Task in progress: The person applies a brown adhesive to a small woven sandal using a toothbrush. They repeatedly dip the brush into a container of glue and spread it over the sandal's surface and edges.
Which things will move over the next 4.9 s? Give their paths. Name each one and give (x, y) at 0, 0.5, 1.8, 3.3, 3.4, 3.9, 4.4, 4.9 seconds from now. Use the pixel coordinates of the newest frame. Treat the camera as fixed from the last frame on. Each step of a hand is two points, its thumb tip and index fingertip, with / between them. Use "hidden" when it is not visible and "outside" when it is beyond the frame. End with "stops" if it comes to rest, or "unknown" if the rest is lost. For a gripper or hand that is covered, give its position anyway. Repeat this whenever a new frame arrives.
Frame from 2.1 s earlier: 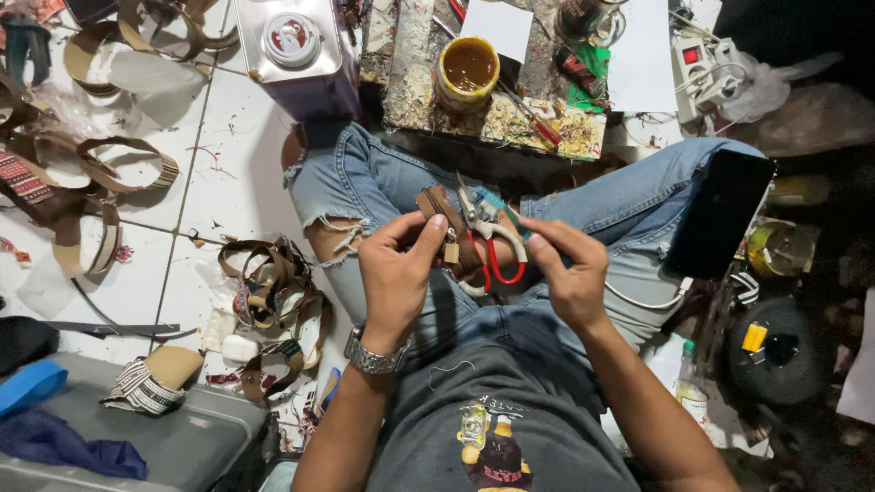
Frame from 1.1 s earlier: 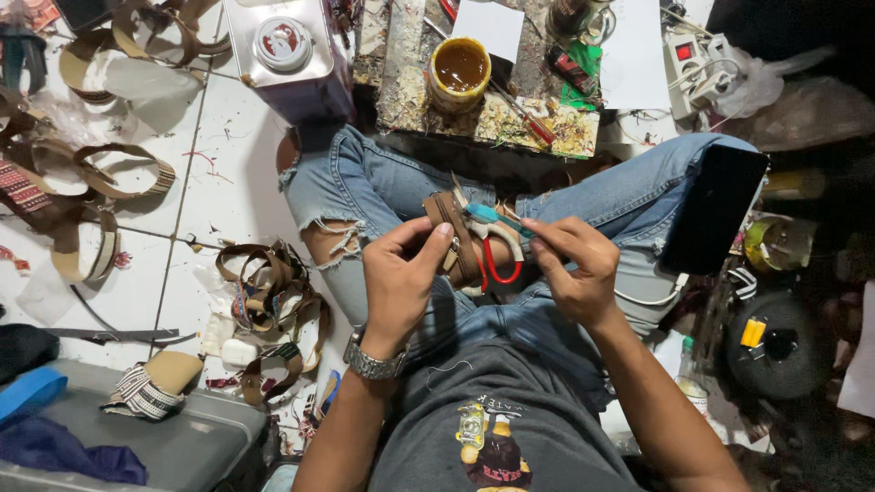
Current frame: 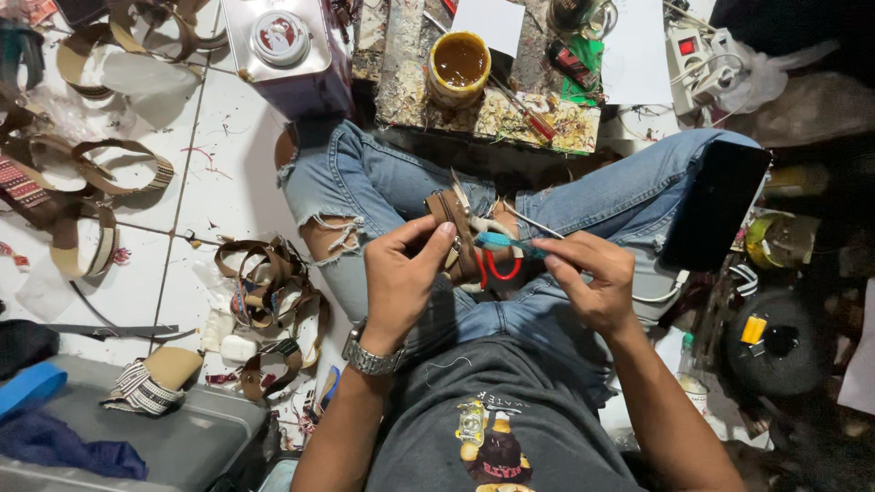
teal toothbrush: (522, 245) (515, 239) (517, 239) (495, 79) (489, 75) (499, 80) (513, 190) (499, 223)
brown woven sandal piece with blue-yellow pattern: (453, 234) (453, 233) (452, 233) (439, 231) (438, 232) (430, 230) (433, 225) (445, 227)
left hand: (449, 224)/(451, 220) (448, 223)/(449, 223) (447, 223)/(448, 222) (437, 224)/(433, 241) (435, 225)/(433, 235) (426, 219)/(429, 227) (426, 216)/(426, 215) (448, 216)/(445, 213)
right hand: (546, 255)/(536, 240) (540, 251)/(533, 237) (543, 249)/(534, 238) (523, 102)/(514, 87) (516, 89)/(509, 81) (532, 104)/(518, 90) (533, 210)/(523, 188) (514, 237)/(502, 216)

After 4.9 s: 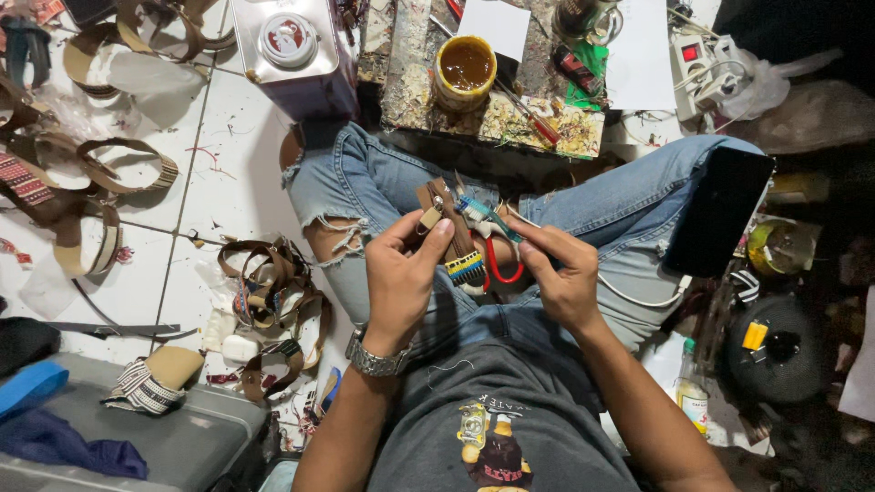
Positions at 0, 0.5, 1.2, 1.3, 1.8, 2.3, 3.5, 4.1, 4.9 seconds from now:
teal toothbrush: (503, 227) (507, 227) (510, 228) (510, 233) (518, 239) (520, 231) (522, 242) stops
right hand: (518, 241)/(506, 220) (528, 243)/(521, 225) (535, 245)/(525, 226) (538, 247)/(529, 231) (547, 250)/(537, 237) (547, 246)/(538, 232) (555, 250)/(545, 241) (567, 250)/(549, 243) (557, 247)/(546, 240)

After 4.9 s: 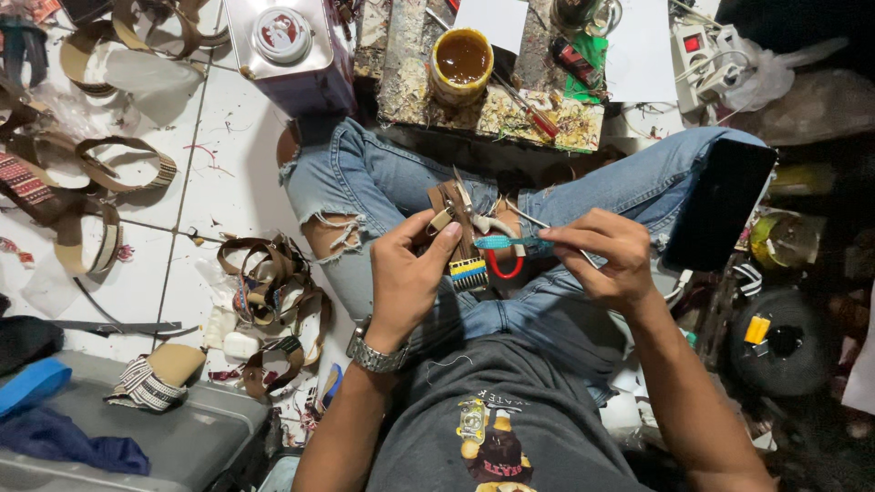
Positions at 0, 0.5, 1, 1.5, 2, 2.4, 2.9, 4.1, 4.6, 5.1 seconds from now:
teal toothbrush: (522, 242) (523, 245) (569, 217) (549, 181) (524, 202) (570, 201) (516, 212) (516, 167) (575, 137) (582, 140)
brown woven sandal piece with blue-yellow pattern: (457, 234) (455, 229) (453, 230) (480, 262) (485, 242) (489, 219) (463, 189) (462, 206) (500, 181) (502, 182)
left hand: (459, 223)/(455, 215) (455, 220)/(453, 211) (456, 221)/(445, 209) (463, 232)/(486, 260) (456, 207)/(480, 214) (458, 218)/(496, 246) (472, 216)/(464, 250) (449, 227)/(479, 213) (337, 184)/(294, 178) (288, 89)/(267, 87)
right hand: (555, 243)/(544, 235) (556, 248)/(537, 240) (593, 223)/(574, 214) (544, 211)/(535, 214) (508, 254)/(526, 241) (524, 235)/(547, 238) (495, 246)/(508, 240) (489, 224)/(507, 208) (522, 194)/(550, 186) (529, 196)/(561, 192)

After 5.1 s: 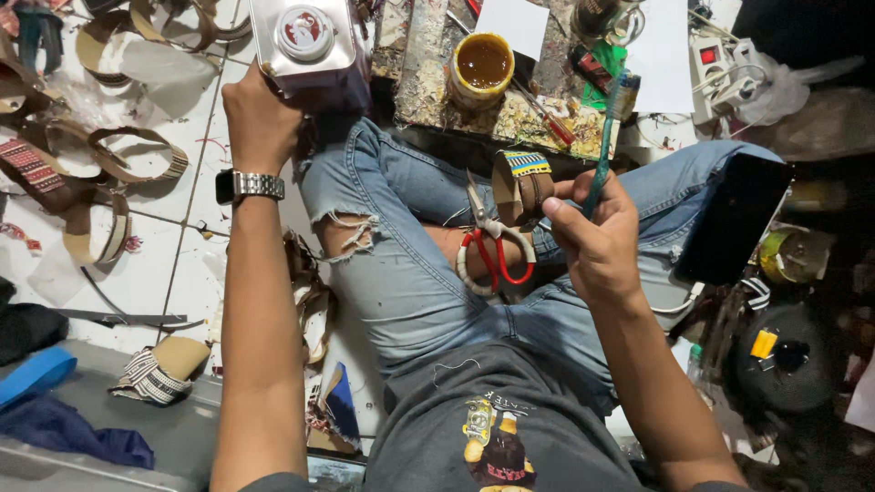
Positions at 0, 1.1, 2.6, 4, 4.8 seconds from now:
teal toothbrush: (606, 148) (591, 150) (509, 71) (544, 217) (529, 227)
brown woven sandal piece with blue-yellow pattern: (522, 186) (515, 188) (462, 214) (463, 209) (468, 216)
left hand: (307, 83)/(286, 80) (386, 158)/(380, 145) (474, 225)/(469, 237) (472, 210)/(471, 217) (481, 218)/(480, 221)
right hand: (549, 202)/(581, 199) (538, 205)/(565, 204) (536, 86)/(523, 75) (563, 234)/(547, 222) (552, 240)/(541, 227)

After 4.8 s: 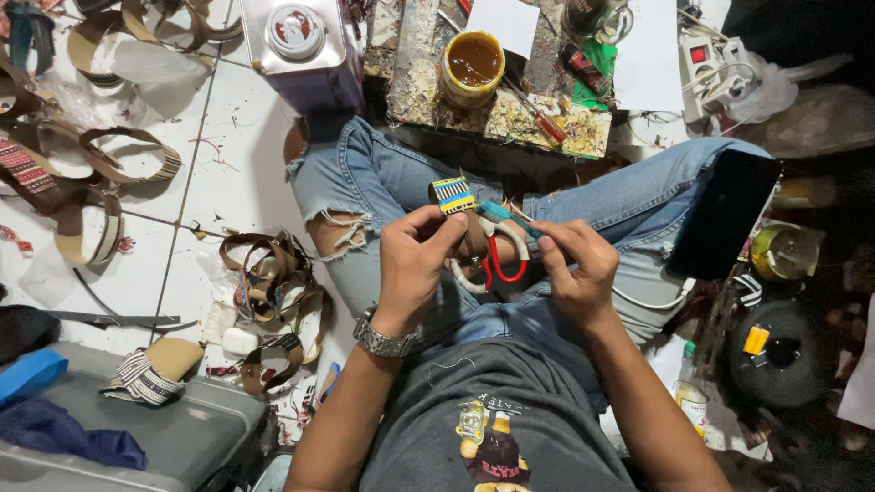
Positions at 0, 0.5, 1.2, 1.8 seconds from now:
teal toothbrush: (520, 224) (540, 224) (532, 227) (523, 232)
right hand: (542, 236)/(531, 224) (561, 235)/(546, 224) (545, 239)/(534, 225) (551, 240)/(541, 227)

